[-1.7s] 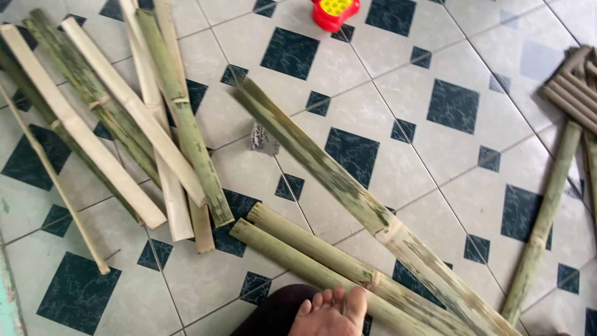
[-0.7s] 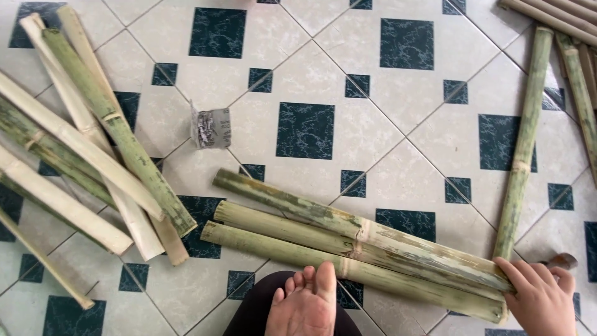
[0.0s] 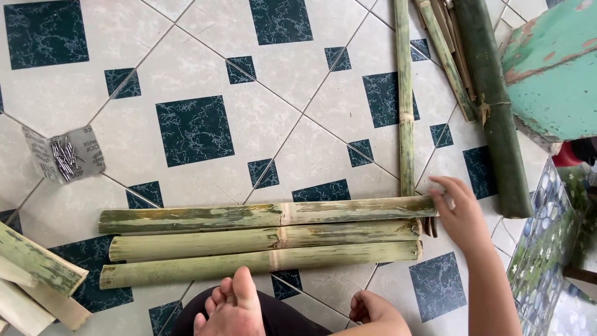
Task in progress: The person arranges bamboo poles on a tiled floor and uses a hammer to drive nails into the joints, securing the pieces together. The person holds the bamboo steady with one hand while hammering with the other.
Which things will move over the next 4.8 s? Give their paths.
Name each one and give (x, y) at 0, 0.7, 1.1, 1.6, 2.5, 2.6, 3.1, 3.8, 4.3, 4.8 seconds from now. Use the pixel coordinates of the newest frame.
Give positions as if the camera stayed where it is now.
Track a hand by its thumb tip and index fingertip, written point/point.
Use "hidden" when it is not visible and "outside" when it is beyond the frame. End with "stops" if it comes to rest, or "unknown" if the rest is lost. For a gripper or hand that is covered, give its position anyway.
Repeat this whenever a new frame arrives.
wide mottled green bamboo slat: (272, 215) (257, 220) (256, 223) (268, 222) (268, 221) (270, 221) (261, 221) (253, 221) (259, 222) (261, 221)
left hand: (203, 278)/(230, 284) (184, 305)/(216, 286) (218, 287)/(241, 291) (229, 282)/(252, 297) (204, 290)/(239, 285) (223, 283)/(248, 288) (228, 282)/(244, 298) (212, 287)/(240, 292) (250, 284)/(253, 299) (188, 305)/(223, 283)
right hand: (429, 199)/(427, 184) (415, 212)/(416, 196) (397, 227)/(392, 205) (400, 229)/(392, 208) (341, 229)/(325, 212) (339, 229)/(326, 212) (338, 229)/(324, 209) (334, 232)/(319, 211) (334, 234)/(319, 212) (329, 236)/(316, 212)

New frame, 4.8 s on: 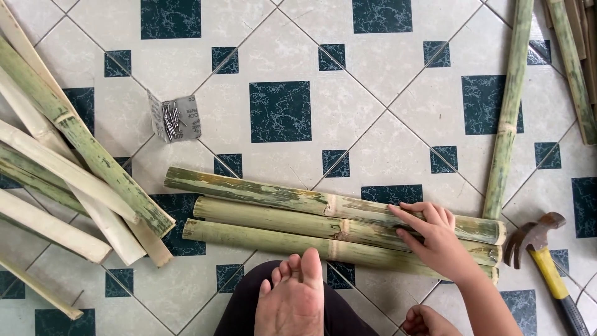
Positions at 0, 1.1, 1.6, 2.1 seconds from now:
wide mottled green bamboo slat: (331, 205) (300, 199) (211, 175) (127, 112)
left hand: (258, 264)/(288, 254) (319, 248)/(318, 263) (331, 258)/(305, 268) (341, 244)/(321, 255)
right hand: (398, 234)/(388, 207) (372, 231)/(400, 227) (294, 226)/(304, 208) (220, 181)/(233, 163)

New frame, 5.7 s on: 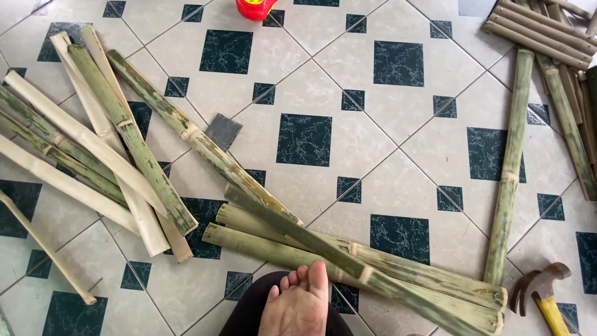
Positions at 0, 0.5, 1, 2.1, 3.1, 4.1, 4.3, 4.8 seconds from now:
narrow dark green bamboo strip: hidden hidden hidden (375, 240) (368, 243) (367, 248) (366, 247) (369, 258)
left hand: (321, 270)/(317, 289) (333, 280)/(323, 299) (333, 282)/(320, 297) (316, 291)/(330, 310) (321, 297)/(330, 306) (285, 299)/(310, 300) (304, 292)/(324, 307) (331, 300)/(315, 323)

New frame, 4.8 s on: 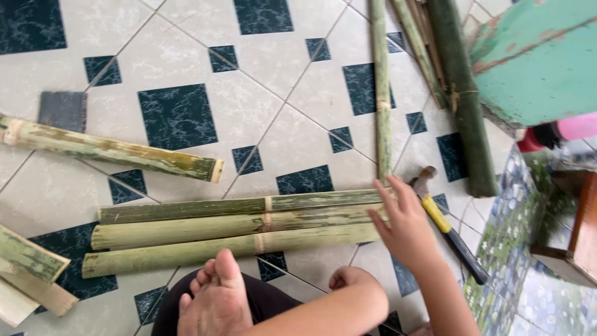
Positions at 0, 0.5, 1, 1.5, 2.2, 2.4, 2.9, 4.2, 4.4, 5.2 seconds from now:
narrow dark green bamboo strip: (257, 204) (257, 204) (251, 222) (264, 216) (265, 219) (261, 218) (264, 219) (259, 218) (255, 219) (254, 215)
claw hammer with yellow and black handle: (443, 225) (442, 235) (451, 245) (479, 237) (480, 243) (481, 244) (472, 243) (442, 251) (443, 252) (437, 254)
left hand: (233, 257)/(223, 284) (372, 208)/(372, 200) (381, 203)/(383, 203) (390, 203)/(390, 204) (388, 202)/(391, 192) (383, 200)/(385, 198) (387, 202)/(385, 205) (381, 203)/(380, 202) (378, 203)/(379, 203) (374, 203)/(378, 201)
right hand: (370, 212)/(375, 180) (423, 239)/(435, 225) (429, 236)/(432, 229) (468, 240)/(451, 244) (465, 250)/(455, 255) (466, 248)/(454, 252) (456, 247)/(449, 251) (422, 258)/(431, 261) (424, 259)/(432, 265) (419, 264)/(427, 270)

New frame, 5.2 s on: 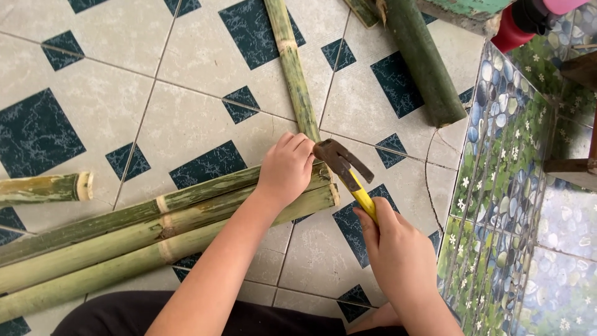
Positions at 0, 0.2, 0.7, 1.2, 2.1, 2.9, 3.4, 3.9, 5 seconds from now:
narrow dark green bamboo strip: (159, 205) (159, 208) (160, 207) (160, 207) (222, 238) (253, 246) stops
claw hammer with yellow and black handle: (365, 201) (362, 200) (368, 199) (365, 199) (436, 173) (455, 188) (442, 250) (436, 253) (432, 251)
small metal nail: (318, 155) (319, 155) (320, 155) hidden hidden (393, 195) (392, 191) stops
left hand: (311, 155)/(312, 153) (312, 156)/(313, 151) (315, 154)/(313, 152) (315, 155)/(314, 152) (389, 226)/(386, 230) (392, 197)/(391, 198) (386, 195)/(389, 191) stops
right hand: (360, 214)/(374, 219) (357, 214)/(374, 218) (361, 213)/(374, 215) (359, 213)/(371, 214) (433, 188)/(433, 202) (453, 206)/(452, 217) (441, 262)/(449, 261) (432, 263)/(444, 263) (428, 261)/(441, 262)

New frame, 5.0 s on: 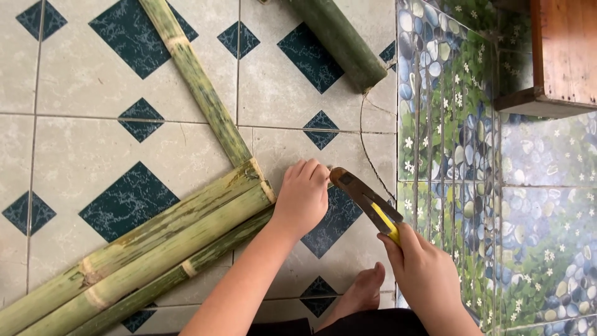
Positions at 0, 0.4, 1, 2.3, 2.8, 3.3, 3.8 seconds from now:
narrow dark green bamboo strip: (188, 269) (190, 268) (195, 260) (177, 278) stops
claw hammer with yellow and black handle: (387, 226) (391, 225) (380, 213) (381, 216) (379, 214) (375, 210) (376, 208)
left hand: (326, 181)/(328, 176) (321, 190)/(324, 169) (316, 207)/(304, 170) (263, 265)/(271, 222) stops
right hand: (384, 238)/(398, 235) (387, 236)/(398, 235) (381, 231)/(396, 239) (378, 234)/(395, 233) (375, 232)/(394, 236) stops

